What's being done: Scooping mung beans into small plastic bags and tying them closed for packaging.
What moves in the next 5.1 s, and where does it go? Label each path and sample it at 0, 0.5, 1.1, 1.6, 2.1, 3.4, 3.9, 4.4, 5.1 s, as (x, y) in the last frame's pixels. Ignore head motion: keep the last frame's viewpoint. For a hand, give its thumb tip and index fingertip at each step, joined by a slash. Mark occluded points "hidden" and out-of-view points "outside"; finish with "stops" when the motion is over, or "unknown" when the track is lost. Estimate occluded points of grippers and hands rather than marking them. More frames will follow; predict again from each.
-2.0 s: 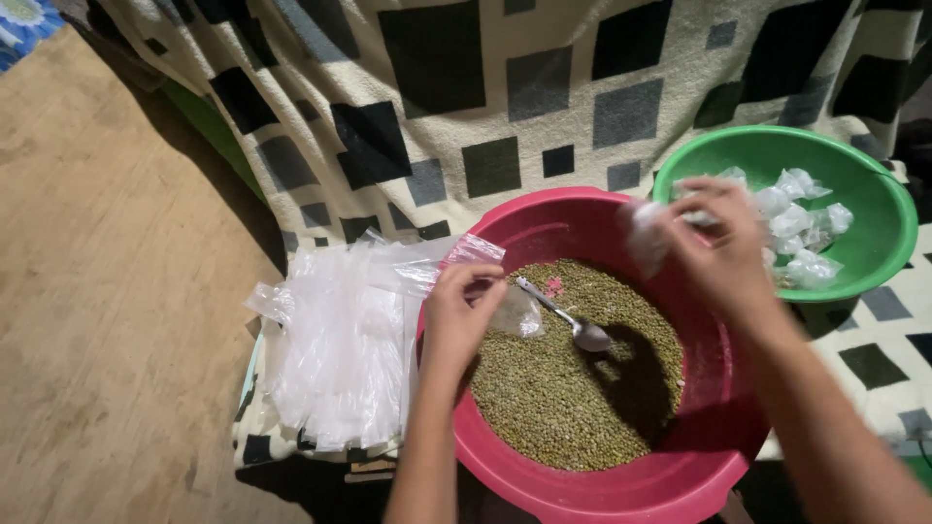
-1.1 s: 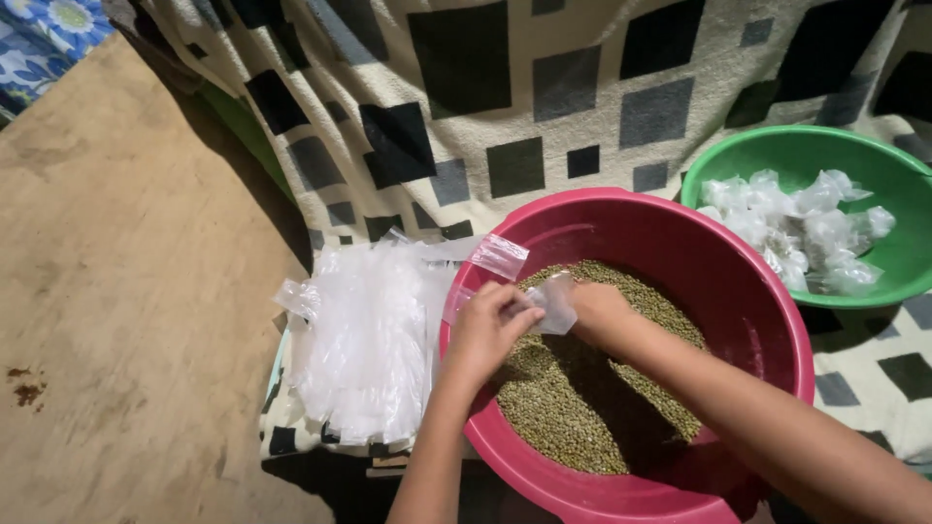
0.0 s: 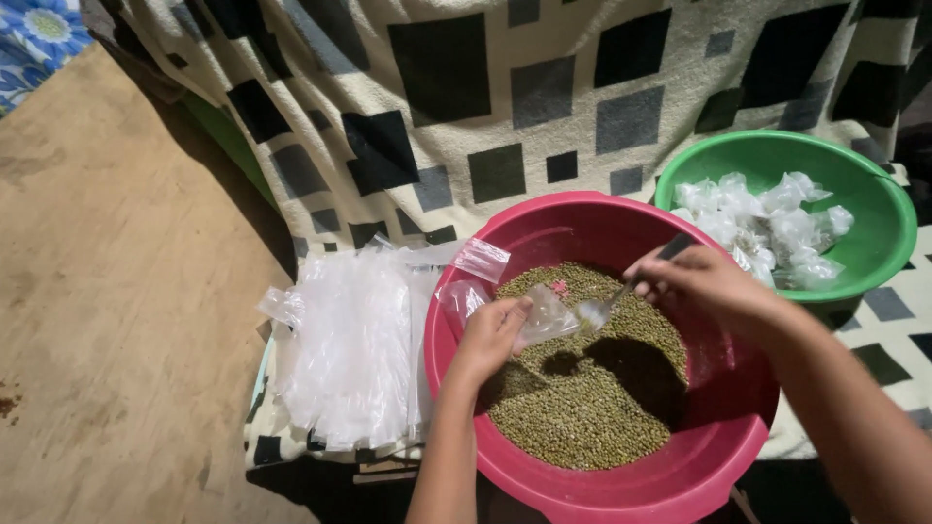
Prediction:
metal spoon: (623, 290) (642, 266) (584, 250) (590, 358) (649, 268) (621, 248) (599, 316) (581, 371) (581, 371)
small clear plastic bag: (530, 317) (542, 322) (526, 312) (526, 314) (534, 329) (540, 291) (525, 289) (566, 315) (562, 284)
left hand: (531, 301)/(541, 314) (534, 305)/(544, 331) (515, 280)/(536, 308) (508, 286)/(534, 311) (527, 299)/(547, 326) (529, 283)/(554, 266) (507, 271)/(536, 254) (596, 348)/(580, 318) (538, 267)/(535, 263)
right hand: (644, 267)/(624, 283) (663, 240)/(641, 258) (603, 245)/(598, 253) (587, 339)/(588, 354) (679, 243)/(657, 255) (623, 225)/(596, 241) (583, 366)/(579, 357) (602, 286)/(565, 263) (577, 333)/(572, 333)

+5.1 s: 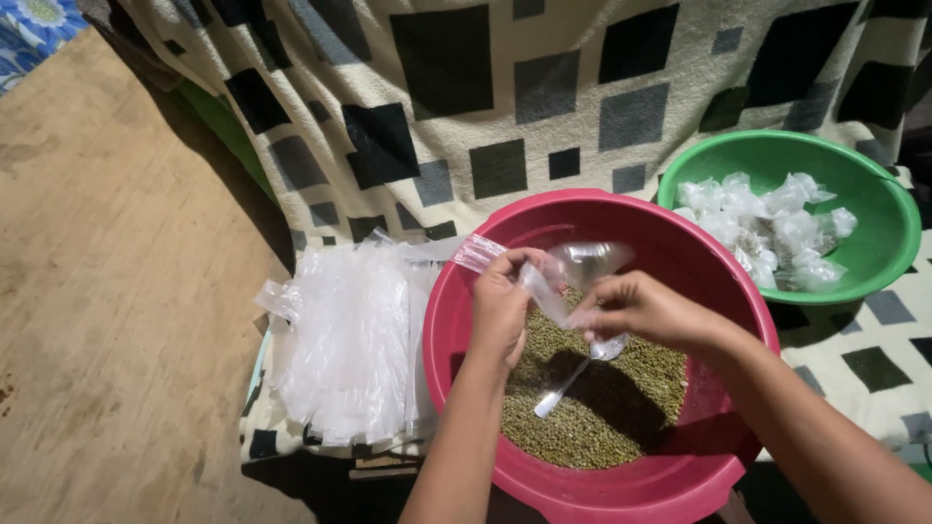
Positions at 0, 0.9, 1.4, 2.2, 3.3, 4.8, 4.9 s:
metal spoon: (581, 370) (581, 370) (581, 370) (581, 370) (577, 301) (629, 217) (640, 226)
small clear plastic bag: (565, 281) (552, 272) (565, 276) (745, 164) hidden hidden hidden
small clear plastic bag: (460, 252) (460, 252) (460, 252) (473, 254) (494, 308) (526, 312) (524, 311)
left hand: (540, 264)/(538, 260) (558, 268)/(554, 257) (571, 292)/(577, 304) (460, 282)/(481, 256) (498, 307)/(497, 303) (531, 285)/(542, 294) (529, 280)/(540, 287)
right hand: (579, 331)/(573, 331) (554, 292)/(569, 275) (582, 280)/(580, 269) (759, 152)/(764, 147) (599, 277)/(594, 274) (684, 179)/(673, 182) (690, 178)/(678, 186)

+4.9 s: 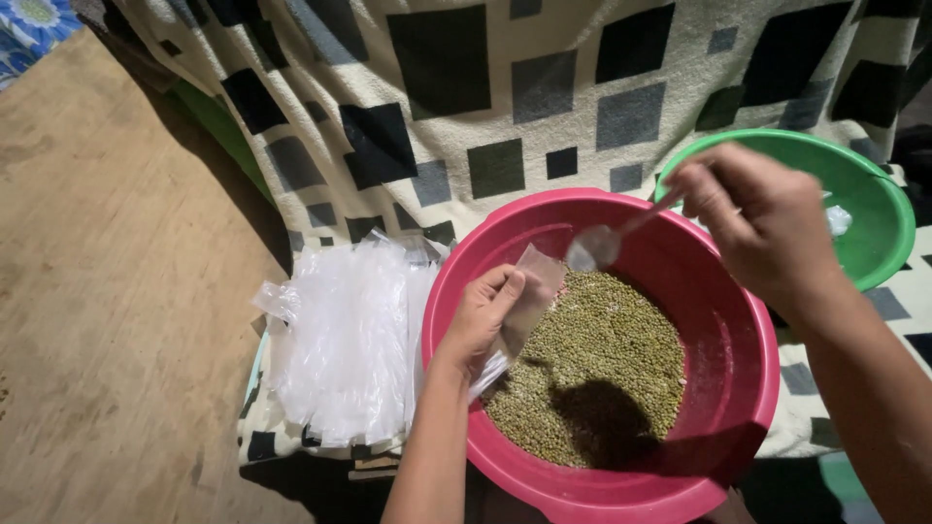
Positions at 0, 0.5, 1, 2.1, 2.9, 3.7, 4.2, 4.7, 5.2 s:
metal spoon: (635, 223) (630, 377) (630, 377) (630, 377) (630, 377) (620, 360) (615, 333) (658, 305) (634, 306)
small clear plastic bag: (521, 309) (536, 260) (575, 265) (555, 261) (622, 268) hidden hidden hidden hidden
small clear plastic bag: hidden hidden hidden hidden hidden hidden (345, 304) (503, 299) (531, 305)
left hand: (526, 278)/(537, 285) (532, 230)/(551, 235) (549, 309)/(545, 294) (554, 259)/(549, 251) (599, 268)/(588, 254) (357, 347)/(340, 343) (355, 285)/(326, 267) (500, 319)/(509, 309) (537, 338)/(537, 303)
right hand: (684, 175)/(672, 183) (579, 271)/(579, 237) (635, 234)/(615, 209) (556, 289)/(565, 267) (639, 260)/(618, 233) (637, 417)/(625, 373) (657, 354)/(643, 342) (682, 284)/(678, 287) (634, 309)/(635, 293)

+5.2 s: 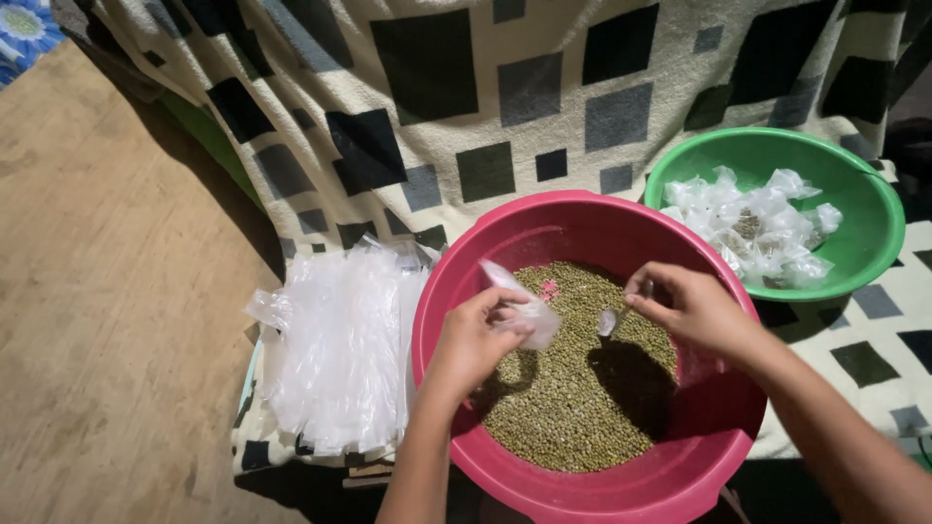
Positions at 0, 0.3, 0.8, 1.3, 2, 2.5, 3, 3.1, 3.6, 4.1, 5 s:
metal spoon: (625, 309) (624, 310) (625, 307) (626, 305) (600, 291) (588, 291) (609, 259) (596, 265) (603, 215) (574, 340) (593, 289)
small clear plastic bag: (523, 309) (541, 310) (299, 305) (475, 364) (502, 300) (497, 305) (512, 307) (521, 307) (516, 312) (504, 318) (520, 343)
left hand: (530, 342)/(528, 307) (501, 313)/(491, 268) (234, 250)/(226, 250) (542, 323)/(528, 315) (513, 284)/(519, 280) (509, 286)/(507, 301) (525, 294)/(520, 312) (528, 297)/(526, 313) (551, 307)/(550, 293) (516, 277)/(531, 294) (534, 281)/(549, 334)
right hand: (627, 310)/(628, 294) (626, 291)/(626, 292) (627, 292)/(623, 293) (630, 286)/(624, 290) (615, 267)/(604, 277) (617, 254)/(602, 268) (645, 228)/(626, 236) (634, 229)/(613, 239) (640, 199)/(624, 206) (583, 307)/(588, 332) (628, 263)/(606, 277)

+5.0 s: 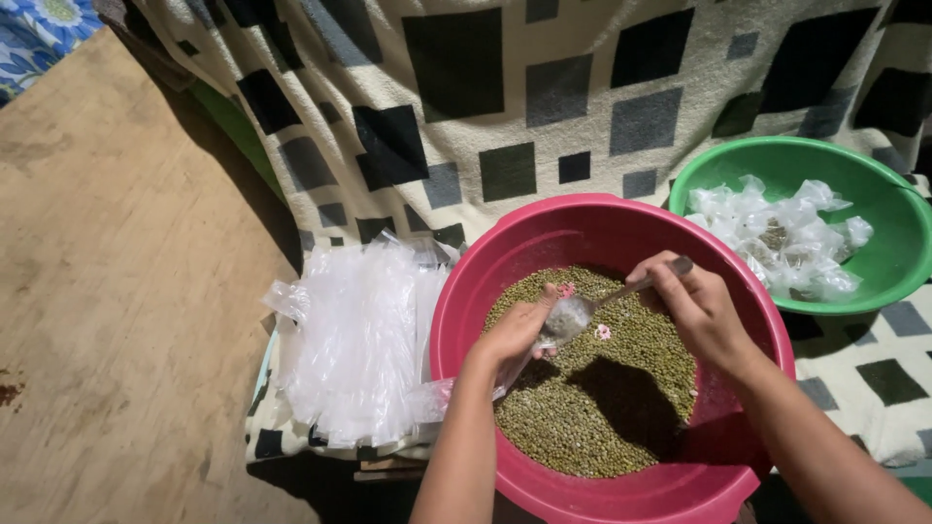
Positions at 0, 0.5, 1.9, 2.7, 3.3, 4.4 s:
metal spoon: (619, 293) (644, 271) (671, 290) (635, 332) (602, 278) hidden
small clear plastic bag: (536, 344) (538, 321) (580, 267) (561, 293) (568, 276) (725, 157)
left hand: (553, 282)/(565, 336) (554, 261)/(581, 279) (537, 311)/(534, 295) (556, 294)/(546, 272) (571, 288)/(566, 277) (406, 313)/(407, 295)
right hand: (651, 267)/(627, 281) (670, 254)/(639, 262) (636, 225)/(624, 222) (570, 294)/(563, 266) (580, 290)/(585, 271) (753, 148)/(762, 149)

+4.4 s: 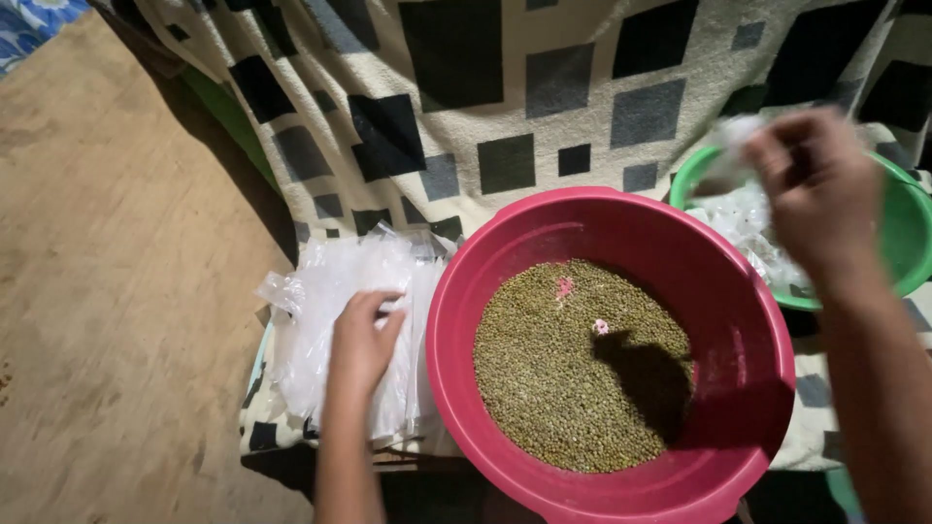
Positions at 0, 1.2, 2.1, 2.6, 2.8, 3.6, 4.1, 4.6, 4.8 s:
metal spoon: hidden (626, 351) (604, 354) (635, 283) (629, 283) (607, 284) (625, 267) (604, 302) (602, 327)
small clear plastic bag: hidden (530, 297) (530, 313) (529, 324) (530, 323) (529, 312) (530, 303) (535, 291) (549, 279)
left hand: (403, 310)/(404, 292) (541, 282)/(544, 282) (546, 288)/(547, 304) (539, 300)/(539, 323) (540, 299)/(541, 321) (550, 299)/(545, 300) (555, 309)/(549, 300) (566, 296)/(556, 272) (594, 283)/(579, 255)
right hand: (760, 143)/(771, 145) (591, 277)/(593, 302) (585, 318)/(603, 350) (666, 230)/(637, 268) (662, 231)/(636, 268) (632, 257)/(619, 279) (672, 234)/(644, 258) (617, 265)/(604, 292) (592, 299)/(608, 311)

